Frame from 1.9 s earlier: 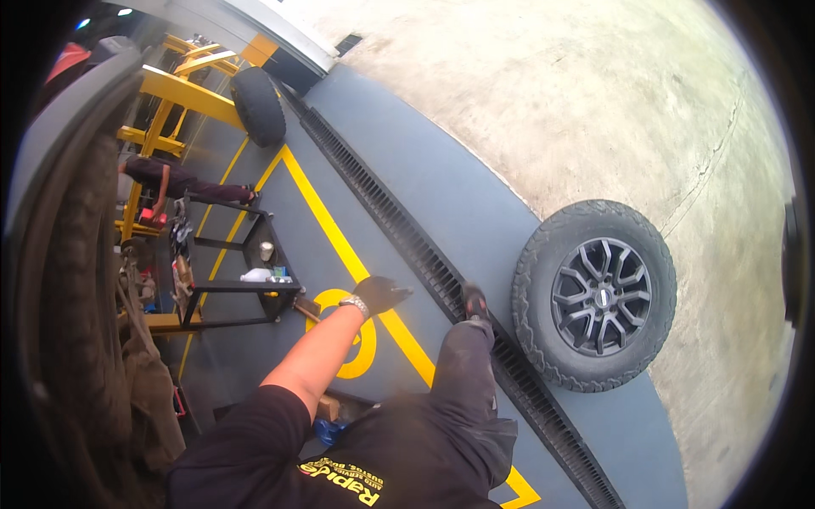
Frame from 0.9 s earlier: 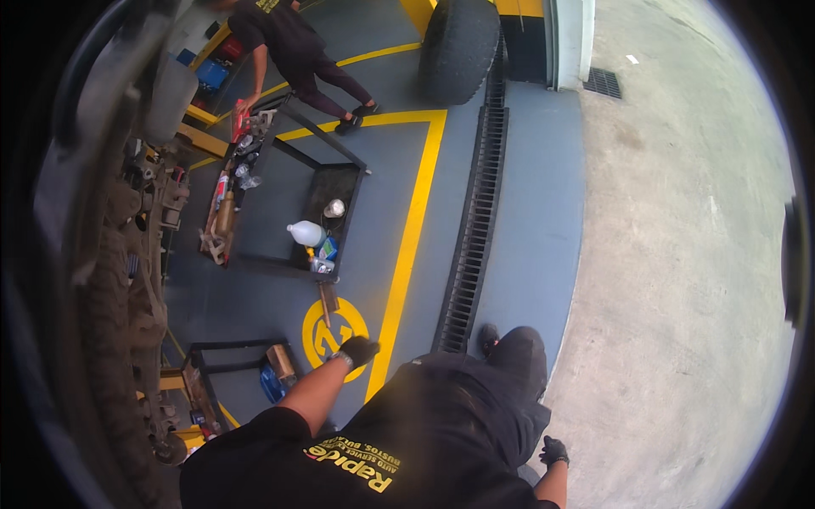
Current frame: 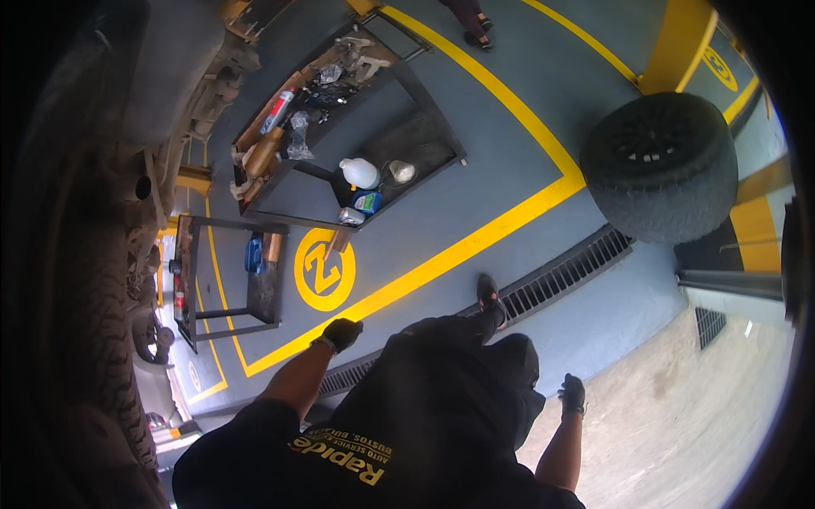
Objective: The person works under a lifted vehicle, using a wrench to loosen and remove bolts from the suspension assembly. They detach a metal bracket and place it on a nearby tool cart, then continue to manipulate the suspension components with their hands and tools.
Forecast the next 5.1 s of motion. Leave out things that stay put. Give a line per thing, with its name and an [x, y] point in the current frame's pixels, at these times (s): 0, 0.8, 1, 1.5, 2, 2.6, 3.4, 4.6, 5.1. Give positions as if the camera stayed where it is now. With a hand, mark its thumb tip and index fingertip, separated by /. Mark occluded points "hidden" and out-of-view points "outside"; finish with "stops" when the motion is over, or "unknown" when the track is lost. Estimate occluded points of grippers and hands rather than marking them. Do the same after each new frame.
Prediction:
long silver box-end wrench: hidden [342, 65] [342, 65] [342, 65] [348, 61] [343, 51] [419, 67] [310, 130] [481, 426]
shorter silver box-end wrench: hidden hidden hidden [340, 64] [340, 64] [339, 52] hidden [306, 131] [482, 434]
left hand: [360, 328]/[357, 329] [413, 252]/[412, 255] [407, 265]/[408, 272] [374, 206]/[385, 212] [512, 231]/[523, 232] [558, 197]/[565, 203] [500, 210]/[495, 214] [567, 373]/[560, 382] [514, 440]/[508, 431]
right hand: [568, 374]/[565, 379] [609, 76]/[611, 83] [529, 37]/[527, 38] [398, 40]/[393, 37] [358, 56]/[354, 58] [350, 64]/[349, 66] [412, 84]/[438, 83] [321, 145]/[323, 141] [486, 424]/[491, 414]

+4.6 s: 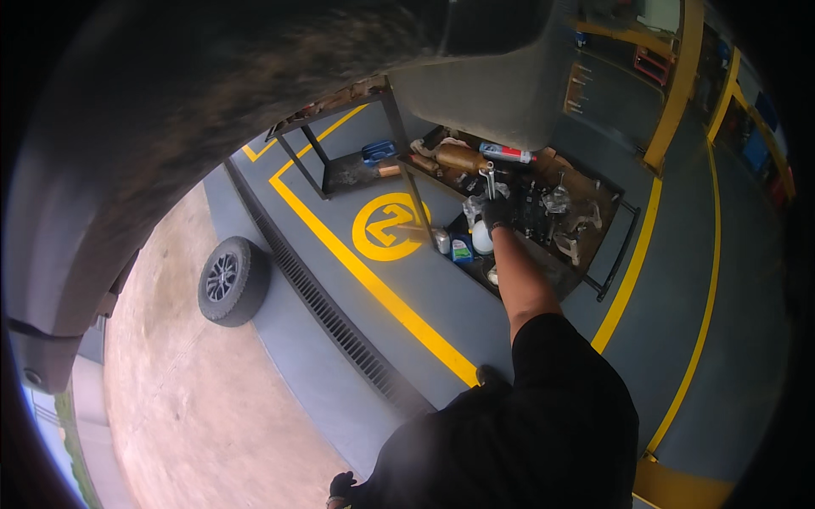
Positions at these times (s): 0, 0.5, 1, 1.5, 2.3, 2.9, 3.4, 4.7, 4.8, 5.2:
long silver box-end wrench: [492, 188] [287, 415] [162, 391] [143, 301] [165, 247] [195, 186] [245, 155] [299, 91] [298, 92] [293, 99]
shorter silver box-end wrench: [488, 186] [281, 417] [152, 392] [139, 298] [162, 252] [202, 233] [229, 258] [296, 91] hidden hidden
left hand: [348, 469]/[341, 466] [283, 441]/[292, 435] [188, 398]/[199, 391] [167, 320]/[168, 316] [176, 252]/[180, 251] [196, 244]/[203, 243] [232, 259]/[233, 263] [282, 89]/[286, 93] [286, 90]/[289, 93] [312, 66]/[315, 70]
right hand: [484, 202]/[491, 200] [290, 417]/[300, 419] [161, 395]/[167, 400] [144, 300]/[144, 306] [178, 249]/[176, 249] [210, 189]/[212, 194] [254, 162]/[257, 166] [296, 100]/[297, 103] [304, 103]/[305, 105] [293, 103]/[295, 105]

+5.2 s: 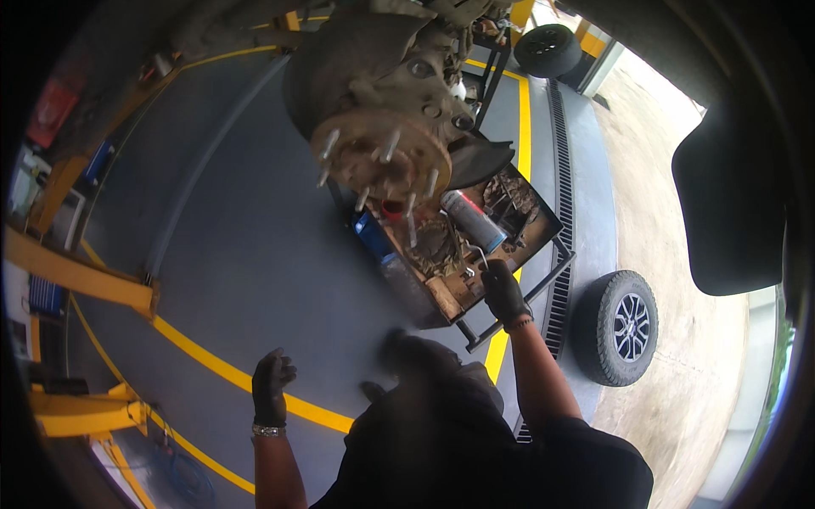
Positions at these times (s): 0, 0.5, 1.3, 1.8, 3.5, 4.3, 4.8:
long silver box-end wrench: [485, 265] [573, 181] [439, 45] [473, 29] [494, 28] [483, 44] [468, 44]
dusty metal brake caliper with bracket: hidden [383, 29] [384, 48] [407, 31] outside [415, 6] [396, 7]
left hand: [275, 360]/[283, 353] [263, 100]/[270, 86] [358, 90]/[374, 49] [381, 74]/[402, 37] outside [382, 28]/[382, 12] [351, 21]/[364, 4]
right hand: [484, 272]/[485, 265] [538, 163]/[538, 156] [429, 55]/[439, 27] [456, 46]/[448, 37] [472, 9]/[464, 13] [493, 10]/[476, 31] [474, 45]/[462, 17]

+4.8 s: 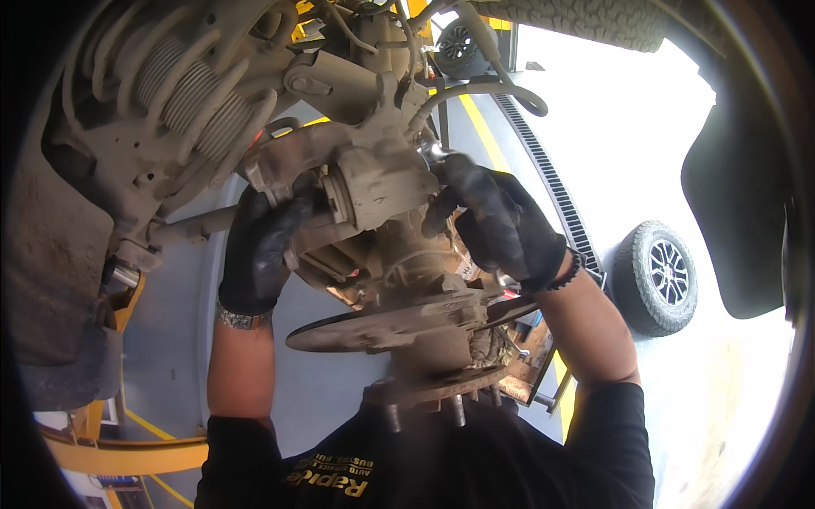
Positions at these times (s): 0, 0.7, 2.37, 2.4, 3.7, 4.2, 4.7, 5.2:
long silver box-end wrench: [469, 210] [525, 214] [511, 171] [503, 159] [478, 181] [526, 216] [464, 219] [443, 213]
dusty metal brake caliper with bracket: [350, 185] [321, 193] [475, 288] [468, 276] [418, 222] [419, 234] [412, 245] [410, 237]
left hand: [305, 218]/[304, 183] [245, 209]/[284, 186] [334, 321]/[345, 261] [325, 316]/[337, 249] [387, 247]/[390, 206] [372, 184]/[371, 148] [405, 166]/[390, 161] [400, 170]/[390, 163]
right hand: [474, 206]/[441, 167] [535, 242]/[512, 216] [478, 241]/[486, 212] [476, 238]/[483, 210] [461, 204]/[455, 195] [504, 220]/[488, 209] [440, 218]/[436, 170] [438, 219]/[428, 171]

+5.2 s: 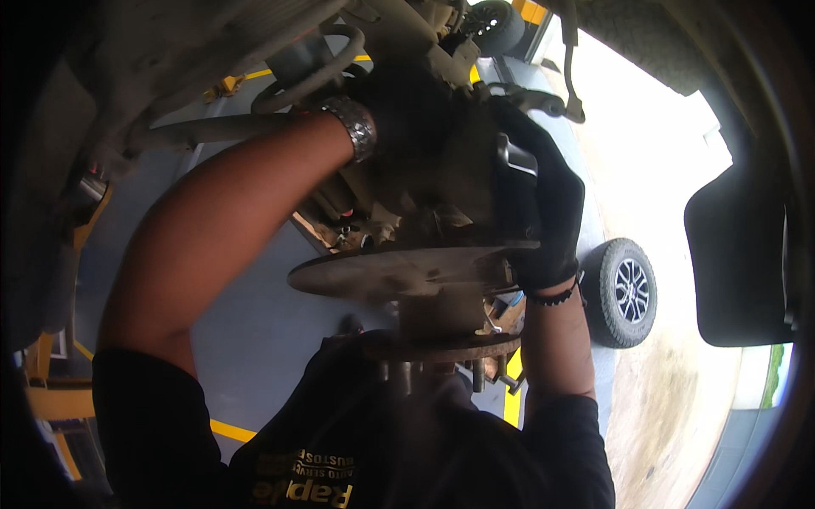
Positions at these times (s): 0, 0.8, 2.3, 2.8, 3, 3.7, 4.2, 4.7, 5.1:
long silver box-end wrench: [516, 155] [469, 163] hidden [437, 15] [497, 18] [489, 56] [513, 60] [569, 234] [577, 303]
dusty metal brake caliper with bracket: [448, 176] [410, 167] [457, 167] [457, 167] [457, 167] [457, 167] [453, 161] [456, 143] [456, 143]
left hand: [439, 110]/[428, 101] [393, 118]/[403, 99] [310, 223]/[308, 204] [318, 259]/[319, 254] [318, 258]/[319, 254] [287, 191]/[298, 162] [428, 94]/[434, 100] [372, 84]/[391, 57] [365, 219]/[376, 197]
right hand: [516, 158]/[506, 111] [461, 172]/[487, 116] [467, 93]/[473, 88] [448, 22]/[452, 17] outside [551, 17]/[554, 16] [566, 44]/[563, 46] [634, 36]/[638, 17] [589, 334]/[578, 332]

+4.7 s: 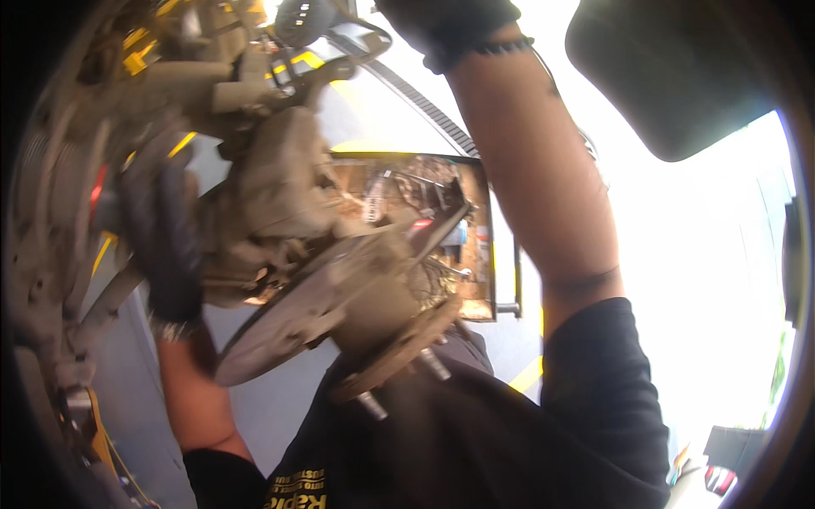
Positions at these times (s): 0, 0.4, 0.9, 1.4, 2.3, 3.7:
long silver box-end wrench: [465, 158] [521, 206] hidden hidden hidden hidden
left hand: [183, 177]/[179, 143] [272, 281]/[267, 255] [354, 355]/[349, 343] [322, 341]/[317, 340] [242, 319]/[238, 317] [274, 80]/[284, 84]
right hand: outside [552, 227]/[540, 232] [458, 279]/[455, 264] [466, 279]/[466, 276] [500, 283]/[499, 276] [223, 91]/[172, 118]

